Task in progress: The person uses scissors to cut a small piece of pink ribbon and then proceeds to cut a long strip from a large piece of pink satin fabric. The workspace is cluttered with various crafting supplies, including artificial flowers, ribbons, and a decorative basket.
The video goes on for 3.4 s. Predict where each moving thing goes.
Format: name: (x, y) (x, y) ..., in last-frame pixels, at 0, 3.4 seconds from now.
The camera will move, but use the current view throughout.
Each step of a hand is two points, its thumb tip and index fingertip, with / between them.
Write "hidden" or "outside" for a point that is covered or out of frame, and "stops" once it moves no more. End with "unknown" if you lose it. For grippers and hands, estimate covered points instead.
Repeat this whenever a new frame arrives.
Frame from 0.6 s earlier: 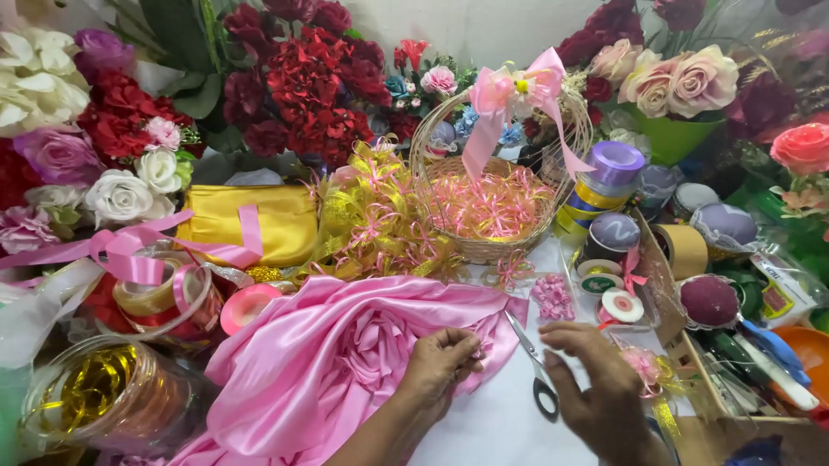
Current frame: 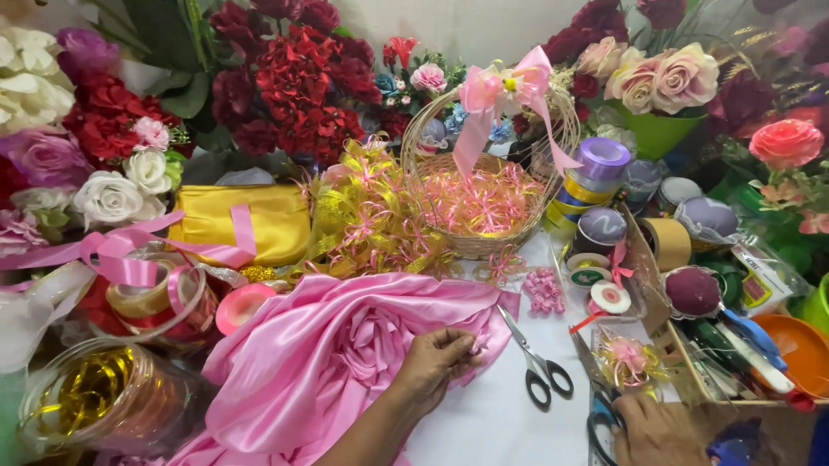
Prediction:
blue-handled scissors: (598, 392) (565, 390)
right hand: (614, 429)/(616, 409) (549, 433)/(535, 404)

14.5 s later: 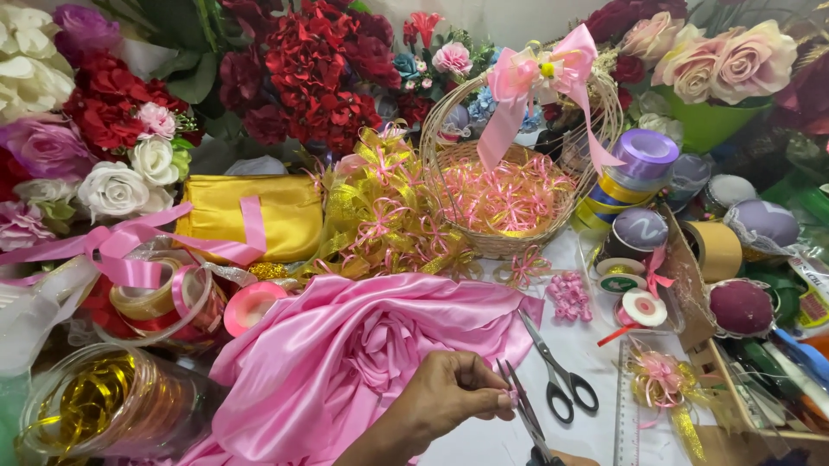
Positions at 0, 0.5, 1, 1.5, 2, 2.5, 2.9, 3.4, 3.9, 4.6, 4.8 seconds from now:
blue-handled scissors: hidden hidden (595, 438) (558, 385) (562, 392) (606, 386) stops
small pink satin rosebud: (510, 397) (507, 400) (500, 382) (496, 367) (504, 357) stops
left hand: (516, 399)/(504, 393) (511, 399)/(498, 393) (501, 381)/(494, 374) (495, 368)/(500, 353) (512, 368)/(512, 346) (511, 359)/(516, 344) (505, 359)/(508, 350) (513, 364)/(514, 356) (500, 357)/(502, 347) stops

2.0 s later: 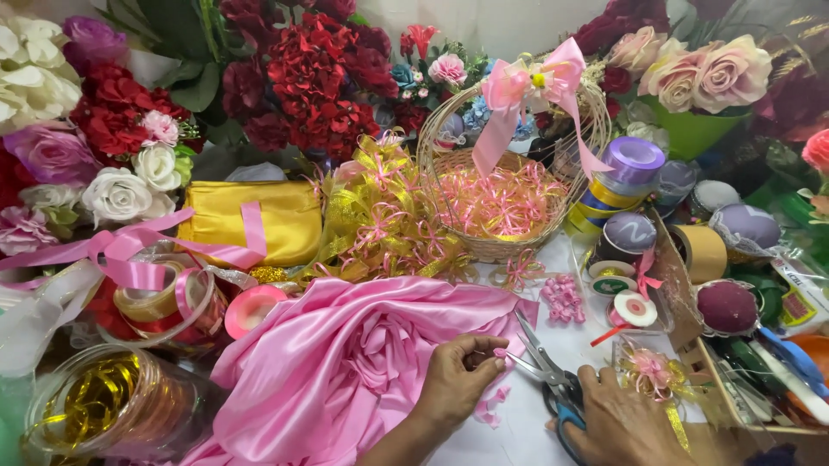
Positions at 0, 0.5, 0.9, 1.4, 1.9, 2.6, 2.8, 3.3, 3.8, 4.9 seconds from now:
blue-handled scissors: (557, 386) (598, 368) stops
right hand: (550, 421)/(587, 391) (544, 372)/(539, 354) (524, 362)/(517, 354) (522, 364)/(515, 362) (530, 363)/(525, 356) (524, 367)/(511, 355) (519, 366)/(507, 353) (526, 369)/(512, 347) stops

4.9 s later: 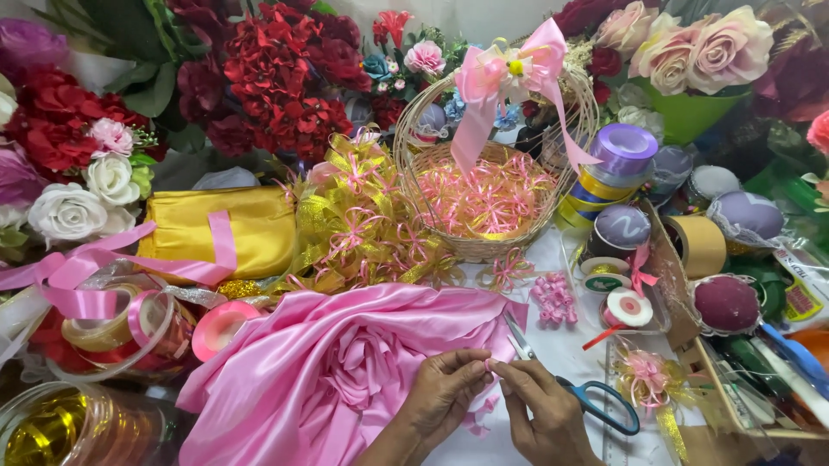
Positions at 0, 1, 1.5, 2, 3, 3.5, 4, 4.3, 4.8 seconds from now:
small pink satin rosebud: (490, 365) (617, 334) (611, 332) (602, 334) (561, 347) (547, 352) (548, 357) (541, 356) (549, 353)
small pink satin rosebud: hidden hidden hidden (563, 322) (530, 342) (533, 344) (535, 348) (528, 349) (535, 348)
left hand: (485, 367)/(488, 356) (559, 313)/(560, 311) (559, 318)/(565, 312) (564, 329)/(569, 316) (535, 350)/(538, 331) (536, 351)/(535, 332) (541, 355)/(539, 338) (543, 360)/(539, 342) (541, 367)/(546, 338)
right hand: (508, 382)/(494, 359) (613, 341)/(612, 330) (607, 338)/(607, 331) (598, 338)/(597, 330) (560, 356)/(560, 341) (542, 360)/(539, 344) (544, 362)/(544, 354) (542, 363)/(544, 349) (545, 359)/(551, 357)

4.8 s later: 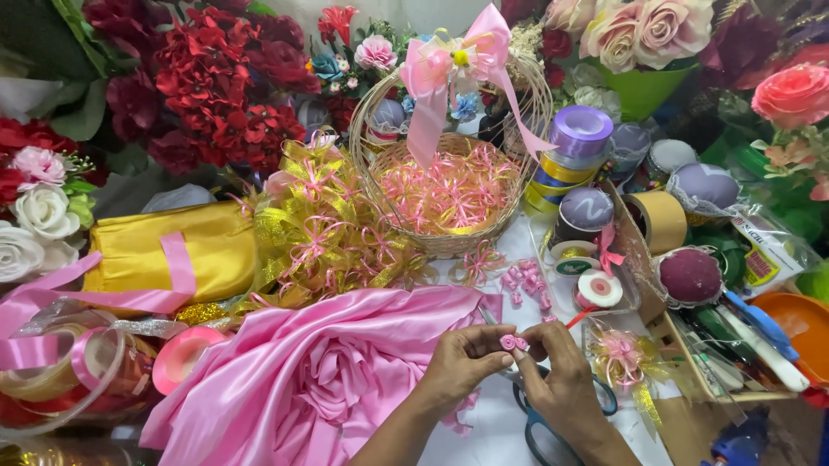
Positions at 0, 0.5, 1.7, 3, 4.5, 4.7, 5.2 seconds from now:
small pink satin rosebud: (522, 344) (521, 343) (575, 315) (565, 316) (542, 328) (555, 322) (579, 313)
left hand: (514, 360)/(518, 330) (509, 348)/(510, 328) (543, 286)/(535, 280) (535, 308)/(533, 308) (530, 320)/(538, 311) (522, 316)/(532, 312) (529, 298)/(535, 298)
right hand: (519, 351)/(524, 348) (519, 350)/(523, 344) (572, 324)/(575, 314) (562, 325)/(565, 316) (540, 335)/(544, 329) (553, 329)/(556, 322) (573, 320)/(578, 310)

